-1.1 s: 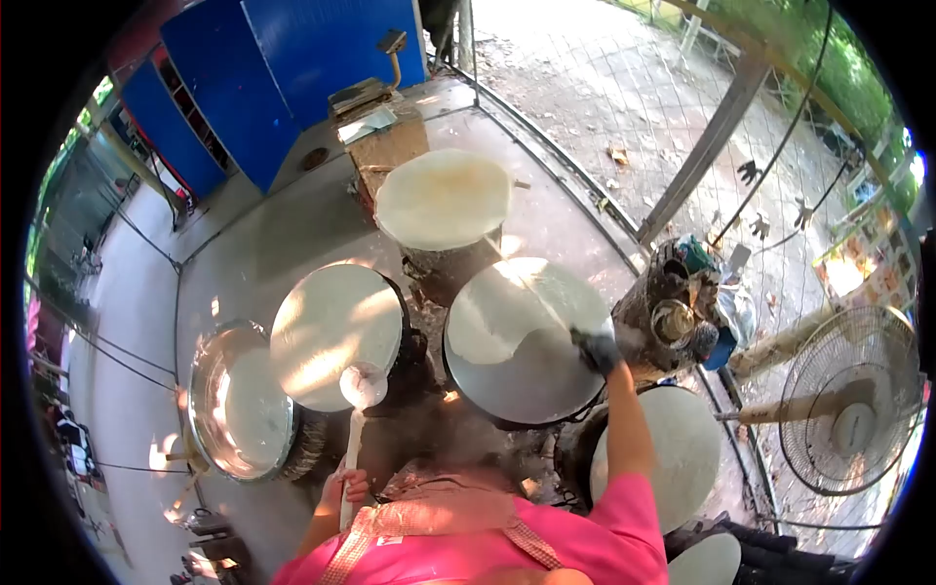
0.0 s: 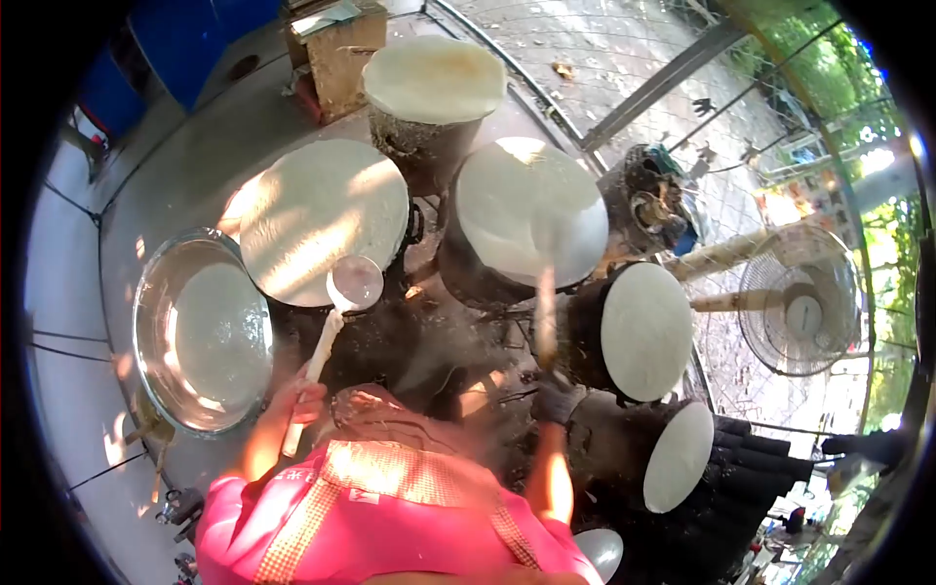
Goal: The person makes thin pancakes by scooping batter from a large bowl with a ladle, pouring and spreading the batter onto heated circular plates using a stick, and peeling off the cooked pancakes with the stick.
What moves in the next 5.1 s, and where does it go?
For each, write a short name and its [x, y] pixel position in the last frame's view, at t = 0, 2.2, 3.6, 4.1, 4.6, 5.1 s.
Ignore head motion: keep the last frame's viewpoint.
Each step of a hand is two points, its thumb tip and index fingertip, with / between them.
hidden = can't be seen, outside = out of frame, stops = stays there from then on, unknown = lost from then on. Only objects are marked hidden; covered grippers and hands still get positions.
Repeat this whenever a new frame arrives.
long-handled ladle: [331, 329] [405, 344] [521, 249] [389, 335] [212, 444] [199, 406]
flat wooden spreading stick: [546, 304] hidden [542, 297] [478, 287] [307, 323] [201, 403]
left hand: [313, 385]/[322, 356] [383, 387]/[376, 396] [522, 265]/[519, 273] [382, 355]/[381, 360] [221, 468]/[227, 457] [208, 412]/[208, 411]
right hand: [542, 369]/[545, 372] [560, 279]/[566, 276] [542, 331]/[544, 336] [498, 372]/[501, 372] [372, 369]/[373, 365] [213, 397]/[223, 385]

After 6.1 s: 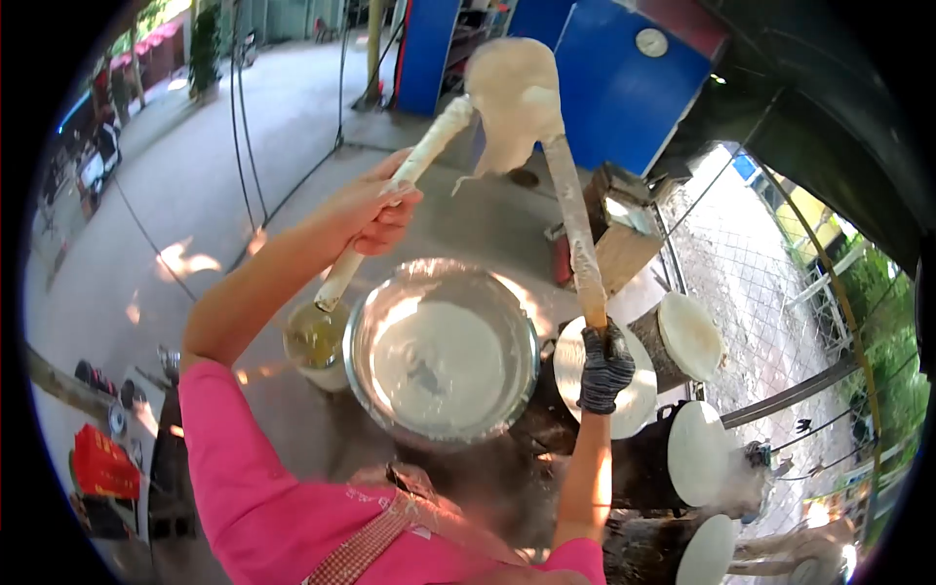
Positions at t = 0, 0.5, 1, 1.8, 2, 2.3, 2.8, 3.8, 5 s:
long-handled ladle: [431, 143] [489, 313] outside outside outside outside outside outside outside
flat wooden spreading stick: [578, 234] [544, 407] outside outside outside outside outside outside outside
left hand: [415, 191]/[428, 170] [463, 326]/[445, 331] outside outside outside outside outside outside outside
right hand: [592, 330]/[602, 321] [537, 480]/[538, 480] outside outside outside outside outside outside outside

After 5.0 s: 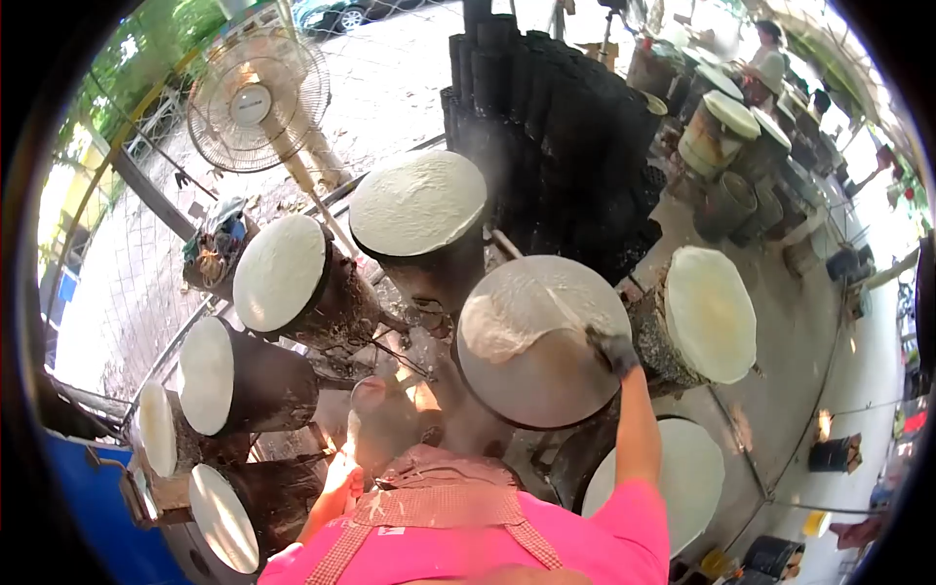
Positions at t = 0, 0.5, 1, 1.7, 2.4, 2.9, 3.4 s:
long-handled ladle: [352, 431] [344, 441] [316, 421] [275, 448] [336, 437] [367, 446] [330, 426]
flat wooden spreading stick: [567, 312] [511, 330] [469, 428] [544, 419] [551, 421] [615, 353] [567, 406]
left hand: [366, 464]/[361, 439] [358, 472]/[355, 447] [305, 450]/[312, 428] [262, 482]/[269, 477] [312, 460]/[320, 462] [342, 471]/[353, 471] [318, 445]/[331, 445]
right hand: [594, 337]/[591, 330] [583, 351]/[580, 348] [491, 499]/[490, 517] [517, 465]/[513, 468] [538, 459]/[545, 456] [608, 403]/[609, 406] [540, 446]/[547, 445]

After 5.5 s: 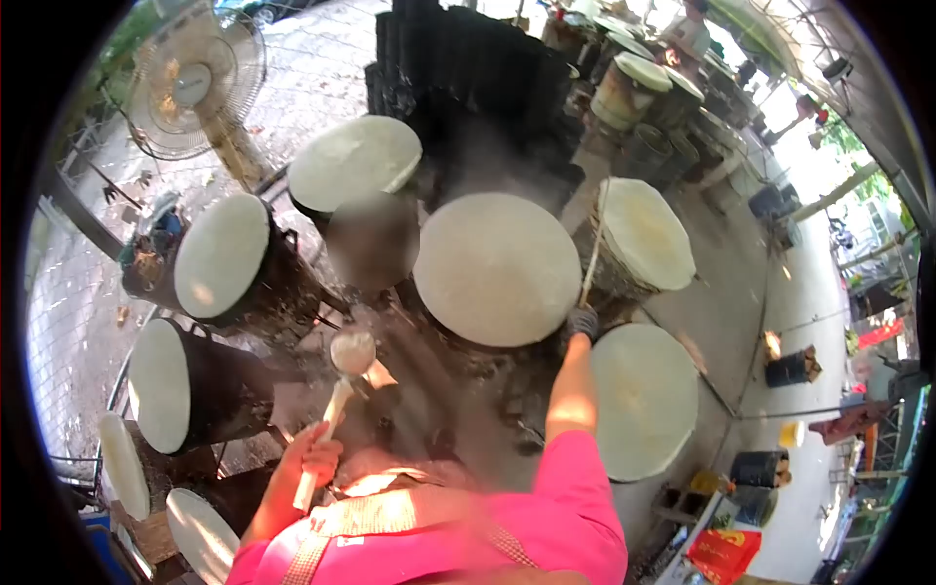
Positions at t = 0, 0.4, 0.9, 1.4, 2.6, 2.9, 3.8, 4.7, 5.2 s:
long-handled ladle: [335, 405] [280, 391] [320, 407] [465, 472] [369, 446] [367, 425] [394, 444] outside outside
flat wooden spreading stick: [595, 249] [558, 296] [490, 376] [614, 534] [681, 273] hidden hidden outside outside
thin round pancake with golden center: [641, 401] [641, 401] [641, 401] [641, 401] [684, 339] [708, 267] [650, 233] hidden hidden
left hand: [322, 424]/[342, 418] [270, 408]/[275, 410] [299, 424]/[314, 428] [442, 479]/[460, 485] [357, 463]/[369, 462] [357, 440]/[369, 437] [382, 469]/[393, 464] outside outside
right hand: [575, 309]/[576, 309] [470, 345]/[481, 343] [477, 429]/[493, 422] [590, 575]/[599, 576] [734, 335]/[740, 329] [766, 239]/[771, 239] [673, 287]/[672, 297] [339, 557]/[336, 545] outside

